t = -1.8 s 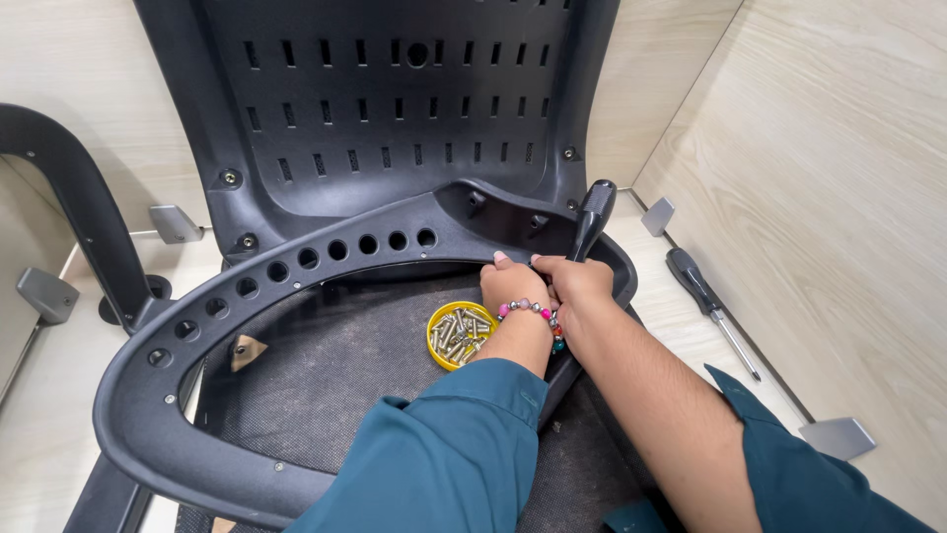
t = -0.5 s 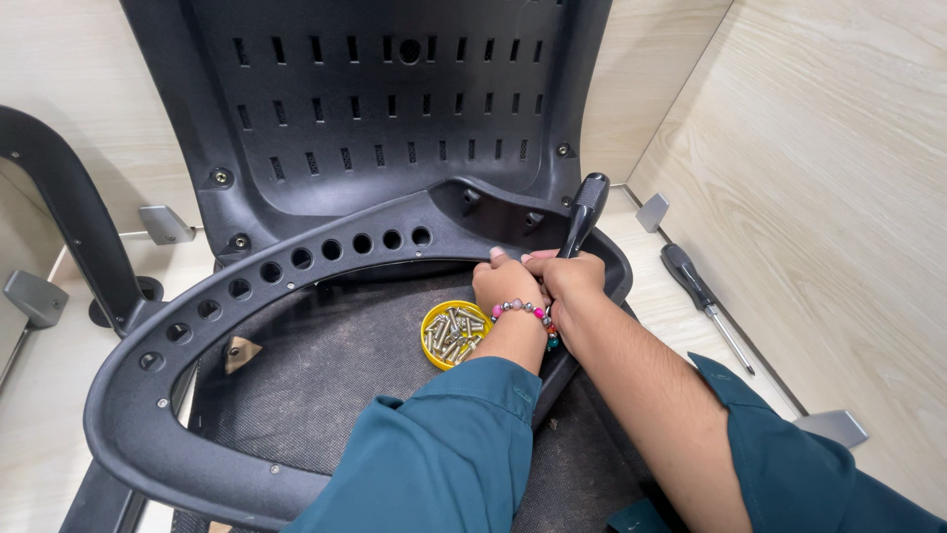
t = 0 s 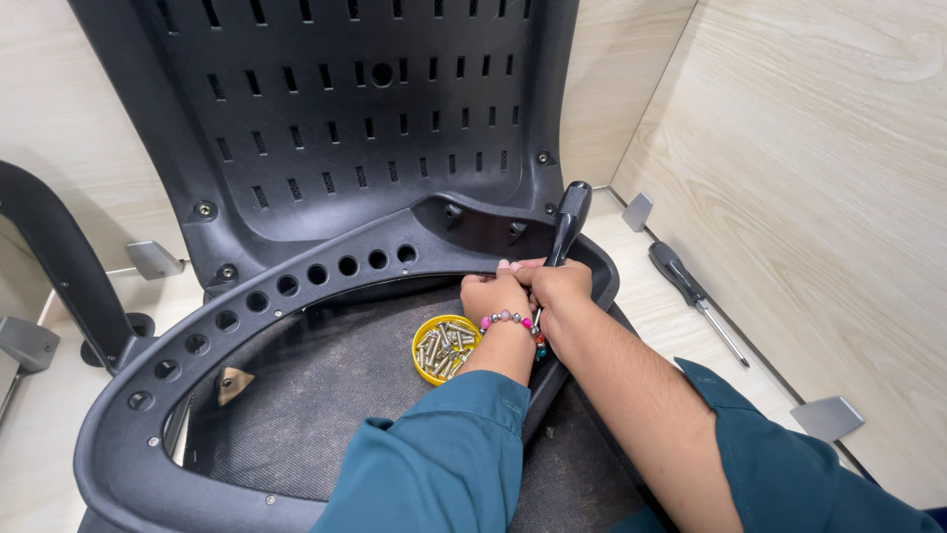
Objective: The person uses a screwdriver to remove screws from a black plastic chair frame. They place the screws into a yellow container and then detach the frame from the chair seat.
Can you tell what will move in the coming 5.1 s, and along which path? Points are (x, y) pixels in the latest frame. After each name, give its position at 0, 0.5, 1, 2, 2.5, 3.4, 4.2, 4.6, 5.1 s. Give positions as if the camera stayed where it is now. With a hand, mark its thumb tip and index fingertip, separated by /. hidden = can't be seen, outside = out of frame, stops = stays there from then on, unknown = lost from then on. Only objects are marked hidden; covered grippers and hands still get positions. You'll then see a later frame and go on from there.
large black-handled screwdriver: (565, 235) (561, 237) (584, 220) (600, 218) (602, 216) (603, 207) (608, 201) (576, 182) (575, 180)
left hand: (506, 261)/(501, 275) (504, 265)/(500, 278) (505, 265)/(499, 274) (507, 265)/(502, 277) (506, 265)/(502, 278) (506, 261)/(502, 279) (481, 259)/(502, 281) (470, 256)/(501, 274) (472, 257)/(504, 278)
right hand: (513, 267)/(517, 265) (517, 270)/(516, 267) (554, 230)/(553, 242) (554, 231)/(577, 218) (555, 230)/(577, 219) (550, 207)/(561, 221) (558, 213)/(571, 224) (539, 173)/(534, 201) (552, 198)/(548, 193)

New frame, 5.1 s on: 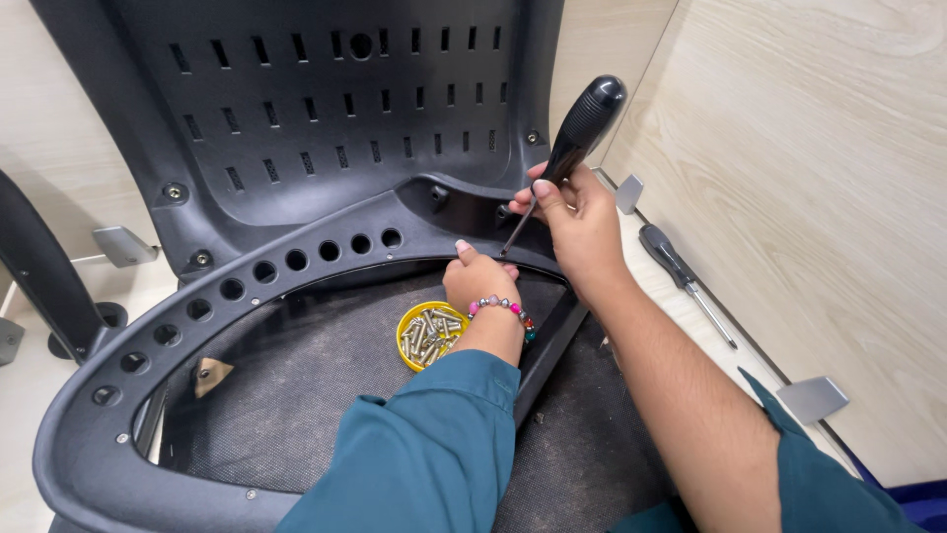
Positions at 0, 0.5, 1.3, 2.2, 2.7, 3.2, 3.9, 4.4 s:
large black-handled screwdriver: (564, 157) (587, 160) (575, 165) (581, 166) (573, 146) (584, 166) (554, 153) (566, 155)
left hand: (459, 241)/(493, 262) (458, 241)/(490, 259) (458, 240)/(488, 258) (457, 238)/(488, 258) (494, 238)/(490, 254) (489, 238)/(492, 256) (491, 237)/(491, 255) (481, 241)/(486, 261)
right hand: (541, 177)/(536, 171) (559, 160)/(544, 167) (532, 168)/(538, 181) (534, 172)/(545, 188) (561, 155)/(536, 156) (537, 180)/(545, 195) (538, 180)/(522, 176) (523, 173)/(534, 180)

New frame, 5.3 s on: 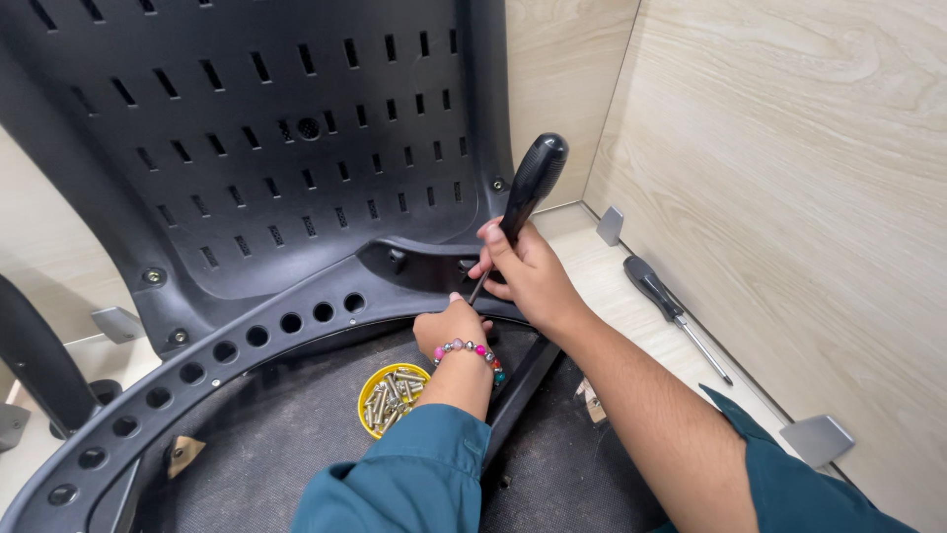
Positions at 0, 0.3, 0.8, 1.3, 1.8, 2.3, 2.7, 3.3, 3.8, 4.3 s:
large black-handled screwdriver: (516, 210) (513, 211) (518, 219) (502, 200) (509, 217) (527, 219) (495, 225) (526, 217) (512, 214) (508, 225)
left hand: (455, 293)/(459, 312) (454, 291)/(451, 311) (454, 290)/(452, 310) (450, 289)/(449, 307) (415, 293)/(463, 307) stops
right hand: (494, 225)/(483, 235) (499, 240)/(485, 237) (482, 232)/(489, 253) (493, 207)/(466, 217) (474, 240)/(480, 243) (520, 229)/(500, 219) (482, 257)/(479, 242) (483, 235)/(498, 227) (490, 247)/(486, 231) (466, 247)/(485, 253)

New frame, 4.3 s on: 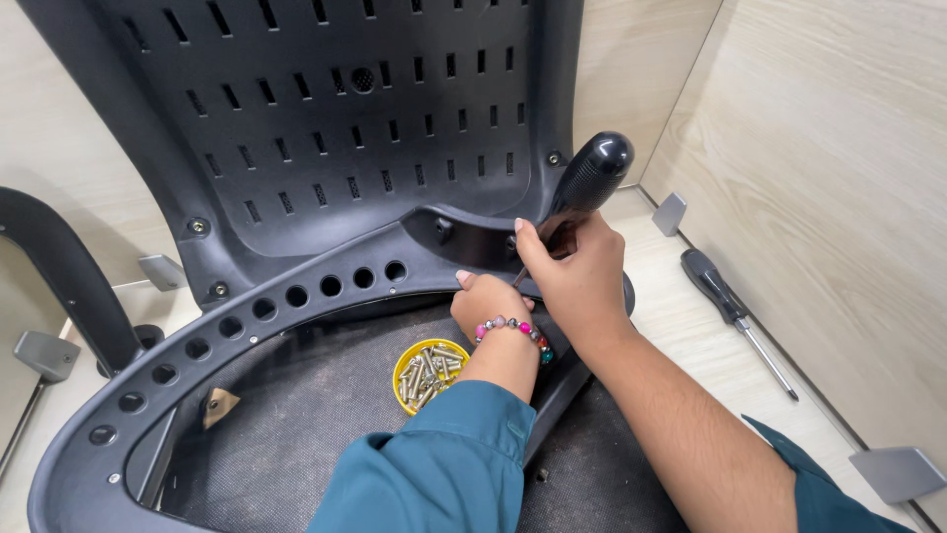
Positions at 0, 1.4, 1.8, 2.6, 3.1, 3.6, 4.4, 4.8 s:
large black-handled screwdriver: (568, 206) (602, 275) (569, 309) (565, 320) (570, 321) (562, 318) (551, 326) (553, 337)
yellow container of screws: (431, 376) (451, 370) (429, 369) stops
left hand: (457, 271)/(505, 292) (483, 412)/(426, 333) (467, 405)/(394, 325) (427, 386)/(400, 347) (400, 350)/(394, 350) (416, 358)/(410, 341) (399, 371)/(388, 357) (385, 352)/(384, 353)
right hand: (519, 228)/(539, 235) (544, 267)/(550, 287) (503, 311)/(509, 310) (499, 324)/(503, 317) (503, 326)/(502, 319) (498, 325)/(501, 316) (493, 341)/(490, 326) (493, 365)/(490, 346)

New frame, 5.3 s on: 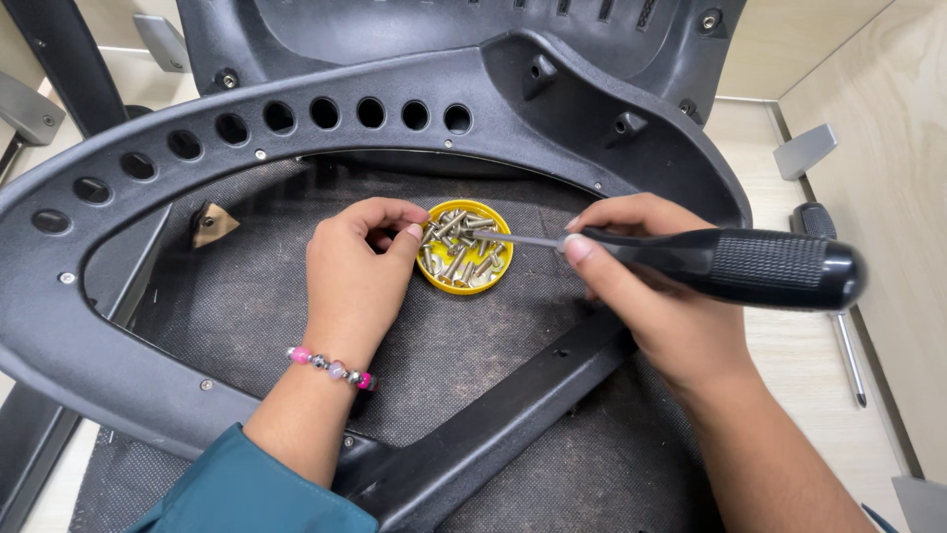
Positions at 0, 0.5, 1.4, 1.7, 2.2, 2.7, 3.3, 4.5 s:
large black-handled screwdriver: (673, 256) (701, 245) (715, 251) (721, 252) (731, 247) (696, 251) (670, 254) (662, 272)
yellow container of screws: (465, 246) (465, 246) (465, 246) (465, 246) (456, 228) stops
left hand: (415, 229)/(419, 214) (452, 250)/(434, 233) (433, 227)/(435, 218) (445, 234)/(444, 214) (480, 295)/(436, 153) (486, 295)/(418, 149) (486, 294)/(418, 149) (490, 289)/(410, 148)
right hand: (570, 248)/(574, 233) (611, 214)/(613, 208) (625, 215)/(630, 215) (632, 214)/(636, 212) (654, 211)/(647, 215) (610, 226)/(607, 208) (579, 239)/(577, 213) (571, 276)/(565, 246)

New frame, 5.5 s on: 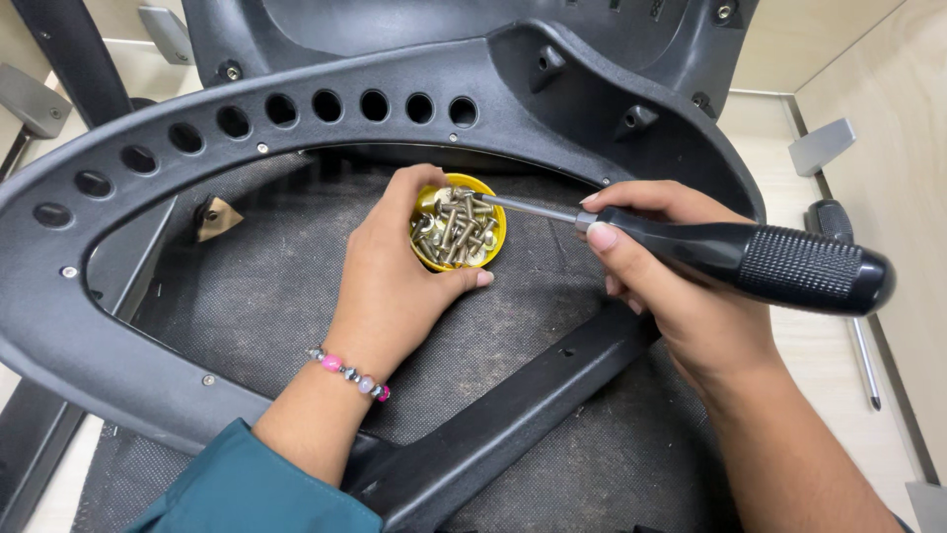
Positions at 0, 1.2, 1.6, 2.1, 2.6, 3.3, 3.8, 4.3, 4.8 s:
large black-handled screwdriver: (691, 249) (773, 220) (938, 212) (841, 386) (817, 372) (796, 416) (653, 438) (656, 461) (665, 455)
yellow container of screws: (456, 222) (461, 244) (461, 244) (448, 223) (436, 218) (431, 244) (429, 236) (428, 241) (393, 271)
black plastic armrest frame with round holes: (374, 130) (374, 130) (374, 130) (374, 130) (374, 130) (364, 152) (359, 150) (376, 151) (386, 156)
left hand: (486, 279)/(437, 185) (458, 227)/(449, 223) (481, 249)/(474, 212) (493, 269)/(424, 139) (478, 264)/(405, 150) (484, 274)/(411, 171) (472, 277)/(405, 183) (466, 282)/(387, 180) (429, 339)/(371, 184)
right hand: (593, 234)/(588, 207) (750, 190)/(706, 198) outside/(932, 223) (829, 314)/(848, 291) (784, 304)/(779, 287) (755, 368)/(769, 330) (586, 379)/(596, 371) (605, 398)/(612, 389) (613, 395)/(615, 380)

